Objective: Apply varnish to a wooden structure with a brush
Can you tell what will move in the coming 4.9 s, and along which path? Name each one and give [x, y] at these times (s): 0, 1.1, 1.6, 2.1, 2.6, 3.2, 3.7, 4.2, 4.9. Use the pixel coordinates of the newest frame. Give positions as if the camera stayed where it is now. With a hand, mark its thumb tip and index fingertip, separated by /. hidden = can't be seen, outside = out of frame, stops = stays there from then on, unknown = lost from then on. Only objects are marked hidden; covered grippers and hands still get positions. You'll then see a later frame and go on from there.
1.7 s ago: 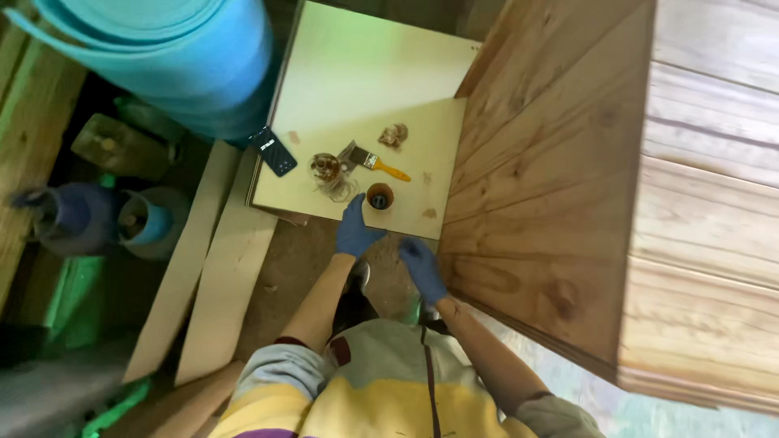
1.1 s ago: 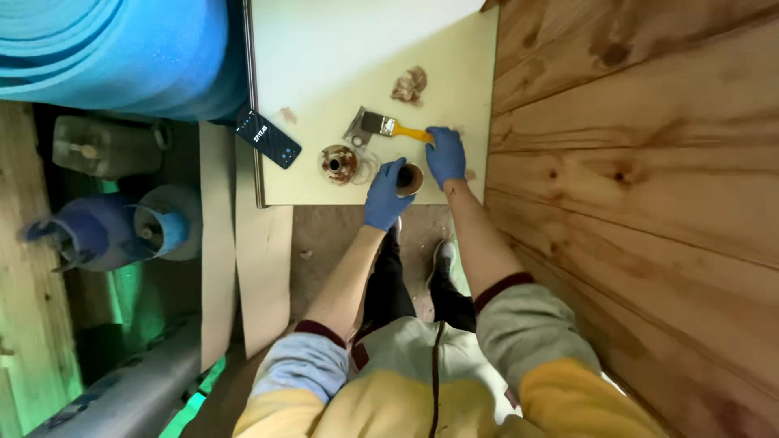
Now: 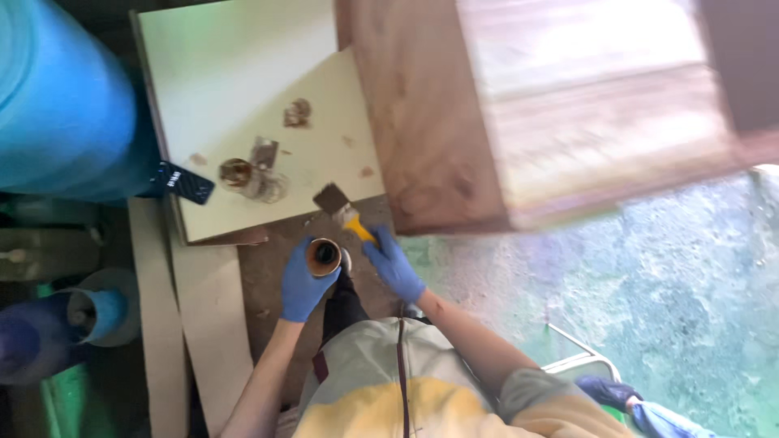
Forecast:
brown paper cup of varnish: [323, 257] [426, 294] [460, 313] [489, 325] [488, 321] [478, 312] [482, 281] [461, 295] [436, 287]
yellow-handled paintbrush: [349, 219] [508, 318] [558, 383] [521, 351] [527, 355] [523, 345] [566, 338] [565, 323] [523, 261]
left hand: [343, 264]/[322, 241] [444, 306]/[421, 268] [475, 320]/[456, 290] [510, 330]/[487, 301] [504, 327]/[489, 301] [484, 316]/[481, 291] [498, 298]/[477, 255] [485, 305]/[453, 277] [463, 304]/[428, 266]
right hand: [368, 242]/[370, 232] [508, 340]/[510, 321] [576, 356]/[567, 342] [522, 335]/[519, 333] [528, 343]/[527, 342] [527, 332]/[521, 324] [585, 317]/[581, 318] [580, 315]/[587, 315] [509, 274]/[523, 284]

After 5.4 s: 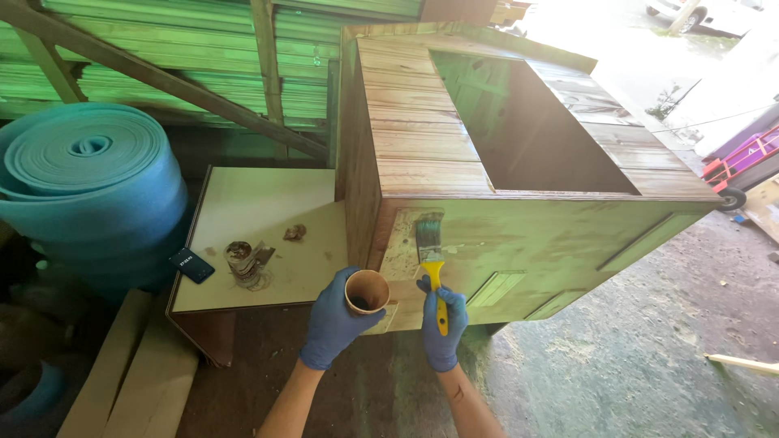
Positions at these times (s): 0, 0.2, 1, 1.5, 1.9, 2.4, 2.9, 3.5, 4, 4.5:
brown paper cup of varnish: [366, 292] [363, 292] [358, 294] [353, 300] [348, 298] [354, 300] [348, 301] [355, 296] [358, 299] [365, 304]
yellow-handled paintbrush: [432, 266] [422, 285] [408, 284] [414, 260] [408, 284] [406, 264] [403, 300] [418, 273] [410, 302] [419, 284]
left hand: [384, 311]/[364, 276] [380, 312]/[360, 275] [375, 315]/[354, 277] [380, 313]/[352, 287] [371, 312]/[348, 300] [373, 316]/[353, 294] [366, 318]/[344, 284] [373, 315]/[351, 281] [385, 321]/[356, 293] [388, 328]/[362, 291]
right hand: [432, 294]/[438, 298] [423, 307]/[428, 311] [406, 307]/[412, 311] [410, 289]/[419, 289] [401, 305]/[409, 306] [396, 291]/[404, 289] [398, 320]/[403, 319] [415, 295]/[422, 303] [409, 321]/[412, 319] [417, 306]/[425, 307]

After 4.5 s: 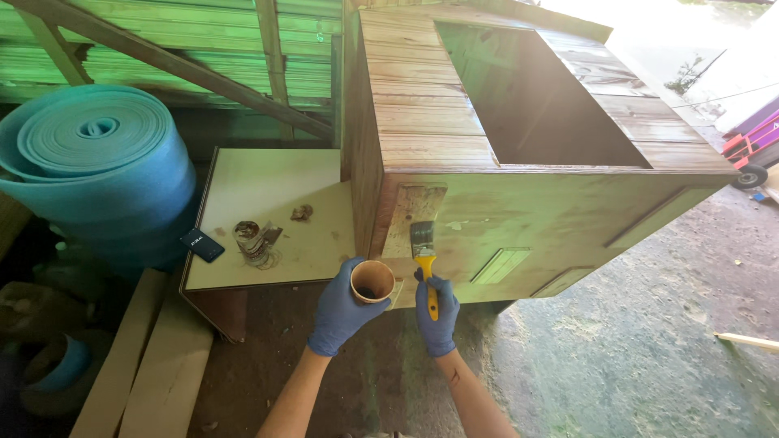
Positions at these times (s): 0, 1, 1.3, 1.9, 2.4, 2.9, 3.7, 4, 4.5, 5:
brown paper cup of varnish: [371, 281] [373, 283] [375, 283] [380, 284] [392, 310] [399, 328] [395, 318] [393, 315] [379, 303] [378, 304]
yellow-handled paintbrush: [425, 262] [423, 270] [444, 257] [433, 277] [431, 316] [409, 331] [418, 329] [423, 327] [428, 309] [426, 270]
left hand: [394, 304]/[368, 268] [388, 294]/[371, 271] [388, 290]/[371, 272] [397, 300]/[375, 266] [408, 323]/[391, 286] [413, 343]/[402, 304] [403, 331]/[396, 295] [400, 327]/[390, 293] [387, 312]/[378, 289] [395, 326]/[373, 295]
right hand: [423, 283]/[431, 284] [423, 291]/[425, 287] [440, 284]/[442, 281] [434, 302]/[434, 294] [448, 314]/[459, 327] [410, 328]/[416, 331] [429, 328]/[434, 335] [436, 326]/[437, 333] [444, 321]/[435, 319] [425, 295]/[429, 286]

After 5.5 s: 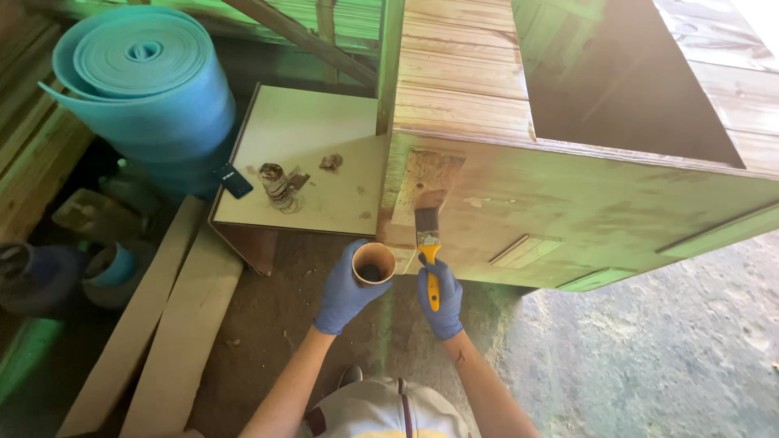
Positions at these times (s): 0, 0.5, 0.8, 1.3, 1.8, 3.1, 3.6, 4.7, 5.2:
brown paper cup of varnish: [372, 264] [365, 258] [367, 261] [363, 263] [363, 266] [356, 270] stops
yellow-handled paintbrush: [430, 252] [441, 239] [465, 220] [423, 224] [431, 214] [416, 226] [405, 250] [414, 260] [417, 262]
left hand: [393, 283]/[372, 253] [382, 278]/[364, 243] [380, 285]/[367, 255] [380, 286]/[363, 250] [380, 291]/[362, 254] [373, 294]/[354, 256] [369, 291]/[351, 258] [365, 295]/[349, 263] [372, 293]/[355, 258]
right hand: [423, 271]/[428, 268] [438, 257]/[440, 256] [448, 237]/[458, 239] [413, 245]/[417, 246] [417, 236]/[419, 238] [406, 247]/[408, 246] [397, 267]/[398, 265] [405, 276]/[406, 272] [410, 279]/[418, 278]

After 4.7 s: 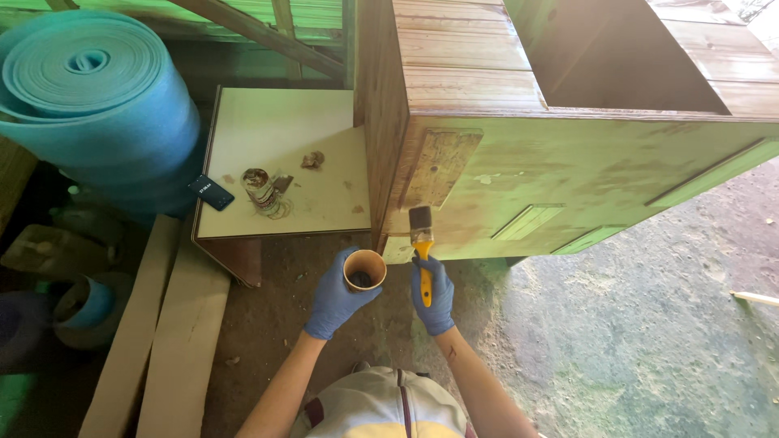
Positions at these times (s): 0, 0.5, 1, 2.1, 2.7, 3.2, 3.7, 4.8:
brown paper cup of varnish: [364, 270] [368, 269] [388, 294] [396, 293] [388, 254] [382, 262] [379, 271] [371, 276]
yellow-handled paintbrush: [422, 248] [425, 250] [422, 304] [418, 300] [444, 248] [434, 252] [435, 249] [421, 252]
left hand: [382, 291]/[361, 262] [388, 288]/[366, 255] [398, 311]/[391, 278] [399, 309]/[400, 273] [396, 267]/[386, 239] [398, 288]/[388, 257] [390, 287]/[379, 259] [377, 288]/[369, 270]
right hand: [416, 266]/[418, 262] [421, 268]/[429, 265] [432, 301]/[433, 309] [423, 295]/[426, 300] [439, 266]/[447, 265] [437, 269]/[439, 264] [438, 269]/[441, 261] [416, 272]/[424, 265]

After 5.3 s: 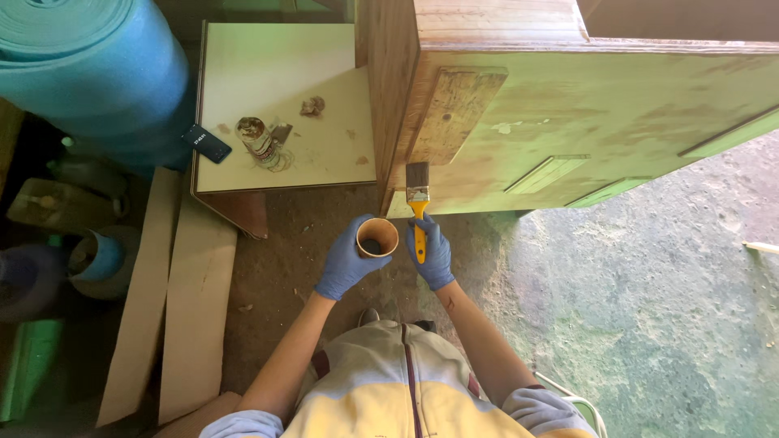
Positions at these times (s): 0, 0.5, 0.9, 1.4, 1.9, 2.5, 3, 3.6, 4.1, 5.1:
brown paper cup of varnish: [376, 238] [383, 245] [379, 241] [381, 237] [377, 235] [373, 235] [378, 238] [414, 265] [433, 262] [457, 209]
yellow-handled paintbrush: [419, 207] [422, 203] [441, 208] [433, 210] [439, 194] [423, 206] [439, 220] [427, 269] [441, 264] [507, 201]
left hand: [386, 255]/[380, 233] [387, 267]/[381, 233] [378, 252]/[376, 233] [393, 260]/[381, 225] [383, 256]/[376, 232] [381, 257]/[373, 230] [390, 258]/[374, 219] [420, 283]/[419, 243] [437, 278]/[440, 241] [460, 206]/[459, 188]
right hand: [412, 229]/[420, 222] [413, 223]/[422, 220] [430, 232]/[441, 226] [427, 231]/[437, 225] [429, 215]/[441, 210] [416, 229]/[428, 223] [435, 243]/[446, 237] [432, 263]/[434, 269] [446, 257]/[449, 261] [526, 212]/[511, 202]

